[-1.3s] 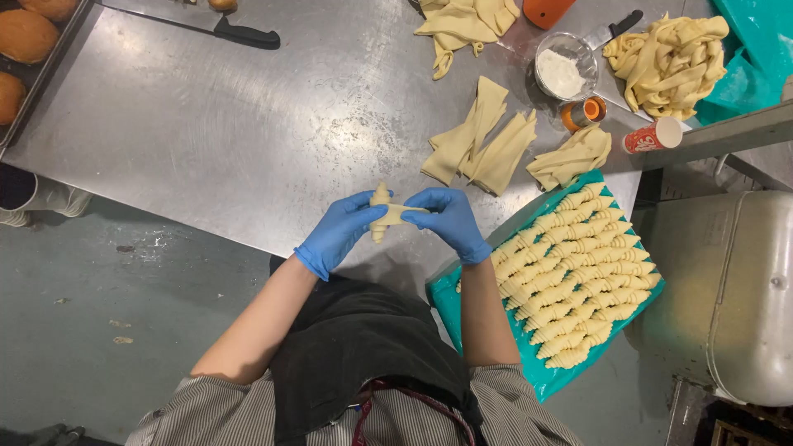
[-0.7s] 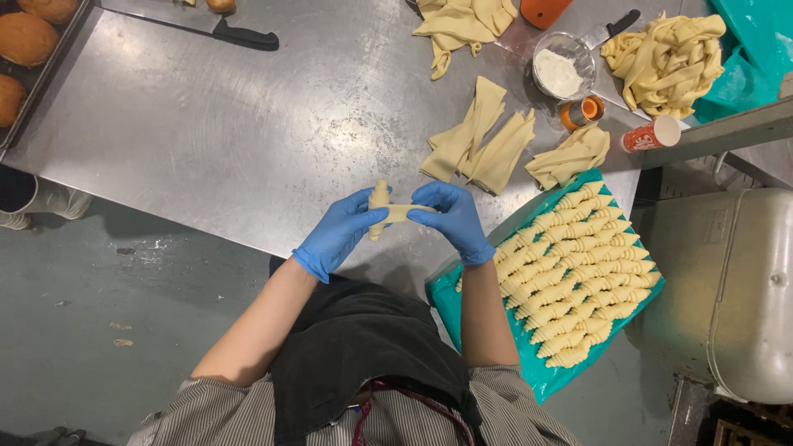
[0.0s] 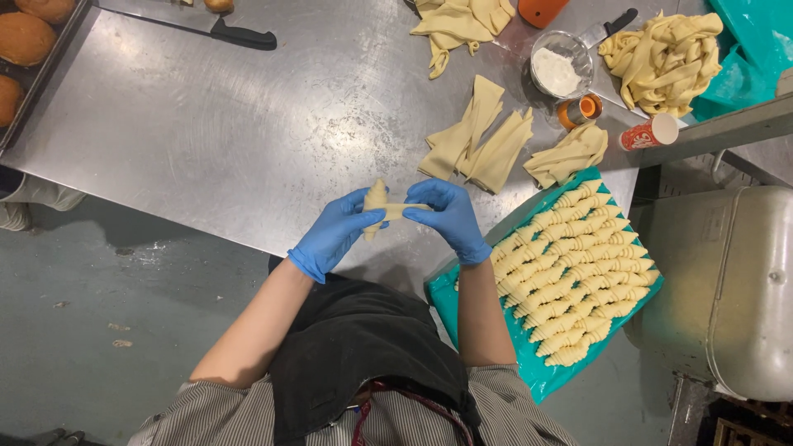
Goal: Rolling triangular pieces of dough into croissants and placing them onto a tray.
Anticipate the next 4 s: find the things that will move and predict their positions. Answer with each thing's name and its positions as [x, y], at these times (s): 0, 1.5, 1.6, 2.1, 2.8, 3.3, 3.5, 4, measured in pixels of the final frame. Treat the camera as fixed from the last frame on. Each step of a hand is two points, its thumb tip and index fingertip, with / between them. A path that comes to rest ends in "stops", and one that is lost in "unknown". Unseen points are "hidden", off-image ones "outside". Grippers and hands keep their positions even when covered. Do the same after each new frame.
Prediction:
rolled raw croissant: [375, 207] [370, 207] [374, 206] [371, 202] [380, 201] [398, 203] [416, 223] [493, 267]
left hand: [378, 214]/[385, 193] [369, 211]/[378, 192] [369, 209]/[380, 194] [372, 208]/[381, 191] [369, 203]/[383, 191] [393, 181]/[419, 191] [421, 205]/[434, 216] [383, 194]/[389, 216]
right hand: [408, 213]/[411, 195] [410, 207]/[412, 189] [407, 207]/[410, 190] [401, 207]/[402, 190] [400, 205]/[402, 192] [413, 206]/[415, 178] [430, 232]/[421, 218] [489, 264]/[506, 272]

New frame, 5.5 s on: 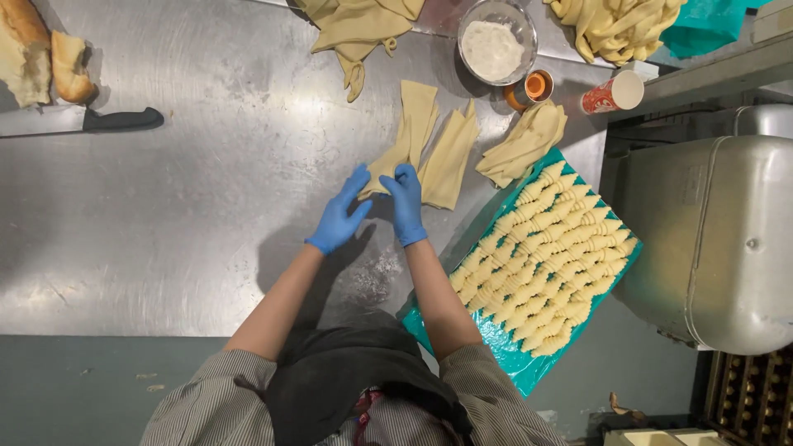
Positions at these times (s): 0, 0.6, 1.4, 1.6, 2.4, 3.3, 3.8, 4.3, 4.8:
triangular piece of croissant dough: [385, 170] [350, 227] [286, 256] [285, 257] [307, 322] [305, 284] [310, 265] [312, 248] [317, 247]
triangular piece of croissant dough: hidden hidden [372, 270] [402, 239] [453, 176] stops
left hand: [369, 202]/[368, 174] [333, 244]/[339, 239] [256, 264]/[269, 259] [243, 275]/[254, 278] [279, 344]/[302, 332] [315, 314]/[318, 307] [316, 311]/[320, 313] [321, 311]/[324, 314] [328, 312]/[327, 313]
right hand: [384, 177]/[394, 174] [349, 242]/[354, 224] [392, 285]/[402, 256] [406, 247]/[415, 209] [298, 311]/[275, 308] [276, 290]/[270, 271] [291, 213]/[286, 211] [292, 165]/[289, 168] [292, 148]/[290, 153]

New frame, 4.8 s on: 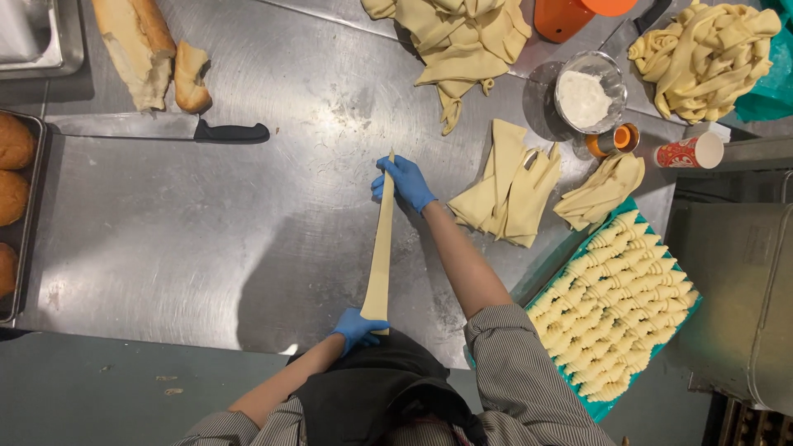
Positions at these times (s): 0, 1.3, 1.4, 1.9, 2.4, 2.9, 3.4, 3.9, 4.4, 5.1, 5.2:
triangular piece of croissant dough: [380, 258] [370, 261] [368, 258] [371, 273] [372, 268] [373, 274] [371, 271] [374, 264] stops
left hand: [386, 323]/[381, 323] [379, 315]/[381, 319] [373, 315]/[381, 317] [362, 344]/[359, 326] [365, 332]/[363, 324] [359, 331]/[354, 327] [358, 329]/[358, 310] [363, 340]/[368, 315] [365, 338]/[372, 315] [366, 321]/[372, 303] [365, 316]/[373, 298]
right hand: [382, 162]/[376, 166] [398, 286]/[404, 263] [388, 315]/[392, 296] [370, 332]/[375, 319] [372, 322]/[375, 314] [381, 321]/[389, 308] [378, 330]/[382, 309] [373, 335]/[373, 315] [375, 331]/[375, 308] [380, 315]/[378, 295] [381, 310]/[379, 291]

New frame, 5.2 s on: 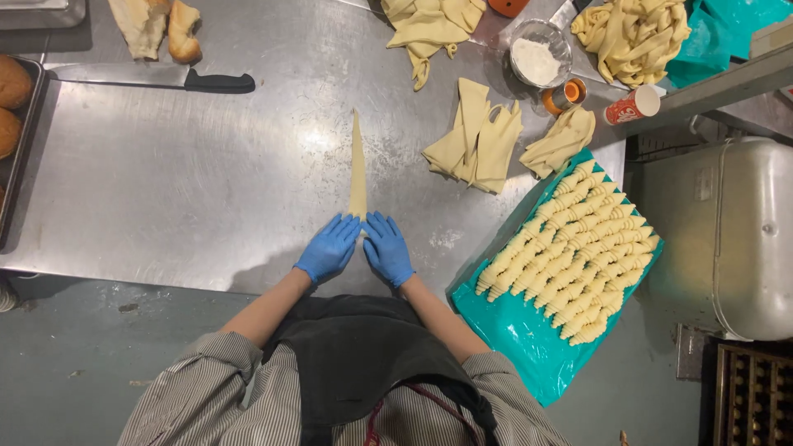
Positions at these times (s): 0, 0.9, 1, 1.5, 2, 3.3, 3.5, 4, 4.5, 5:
triangular piece of croissant dough: [358, 193] [371, 177] [375, 192] [370, 214] [363, 212] [370, 206] stops
left hand: [351, 244]/[357, 225] [371, 192]/[376, 184] [373, 191]/[380, 181] [365, 216]/[373, 199] [366, 222]/[372, 196] [374, 217]/[382, 192] [359, 205]/[370, 187] [367, 213]/[378, 191] [359, 212]/[371, 188] [373, 213]/[383, 188]
right hand: [365, 244]/[362, 223] [392, 200]/[401, 175] [389, 196]/[394, 172] [395, 226]/[404, 227] [389, 223]/[397, 220] [395, 211]/[394, 204] [399, 216]/[399, 204] [405, 212]/[407, 197] [414, 210]/[417, 194] [415, 211]/[416, 197]

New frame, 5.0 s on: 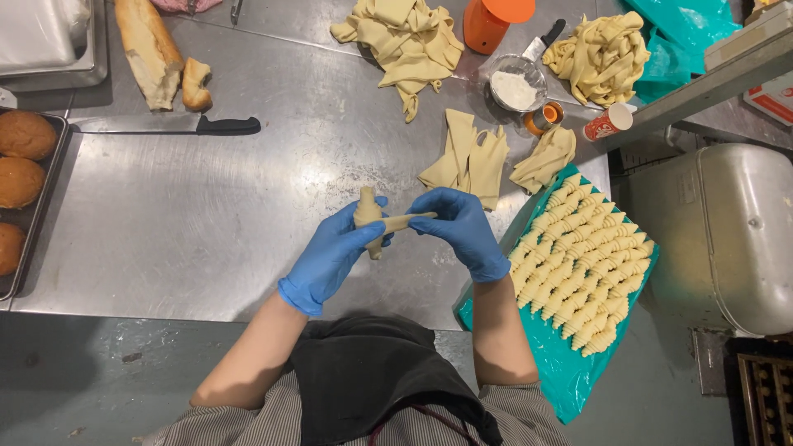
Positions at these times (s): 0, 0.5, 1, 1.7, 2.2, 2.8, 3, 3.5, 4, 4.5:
triangular piece of croissant dough: [370, 219] [370, 216] [372, 221] [376, 226] [387, 234] [459, 261] [515, 291] [502, 298] [513, 300] [513, 300]
left hand: [377, 227]/[385, 205] [374, 227]/[381, 206] [366, 230]/[376, 206] [363, 221]/[386, 216] [386, 227]/[411, 220] [441, 234]/[449, 273] [393, 240]/[397, 267] [390, 257]/[396, 275] [395, 257]/[400, 274] [399, 254]/[406, 270]
right hand: [416, 223]/[416, 210] [422, 219]/[421, 209] [409, 225]/[408, 215] [419, 235]/[413, 224] [427, 239]/[424, 231] [488, 267]/[484, 255] [525, 284]/[534, 287] [531, 296]/[528, 291] [533, 256]/[546, 255] [484, 173]/[499, 174]

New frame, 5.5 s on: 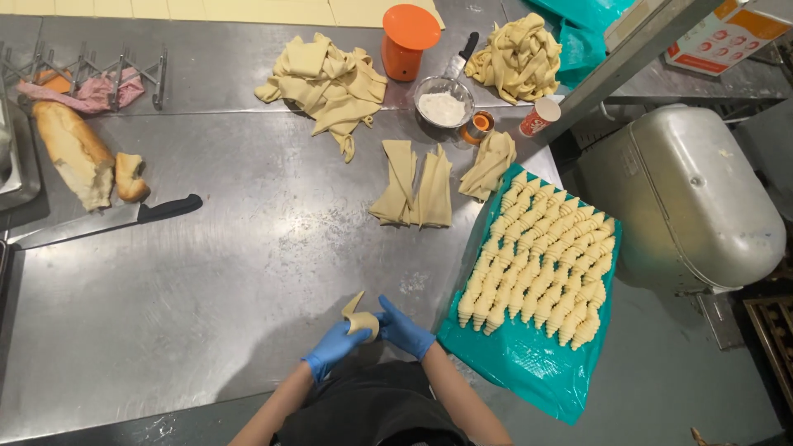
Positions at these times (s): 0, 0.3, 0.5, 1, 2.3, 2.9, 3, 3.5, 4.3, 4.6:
triangular piece of croissant dough: [361, 320] [353, 326] [341, 333] [328, 319] [322, 286] [322, 286] [322, 285] [319, 283] [321, 281] [313, 288]
left hand: [368, 329]/[370, 324] [353, 334]/[359, 325] [349, 349]/[359, 335] [341, 331]/[345, 317] [344, 344]/[345, 351] [349, 344]/[349, 350] [349, 343]/[349, 352] [349, 340]/[347, 353] [341, 339]/[346, 351] [318, 357]/[308, 338]
right hand: [386, 294]/[362, 318] [366, 302]/[335, 326] [337, 329]/[322, 322] [315, 322]/[310, 315] [303, 195]/[301, 202] [298, 190]/[295, 198] [296, 185]/[293, 194] [286, 196]/[284, 185] [343, 304]/[339, 288] [336, 341]/[336, 329]

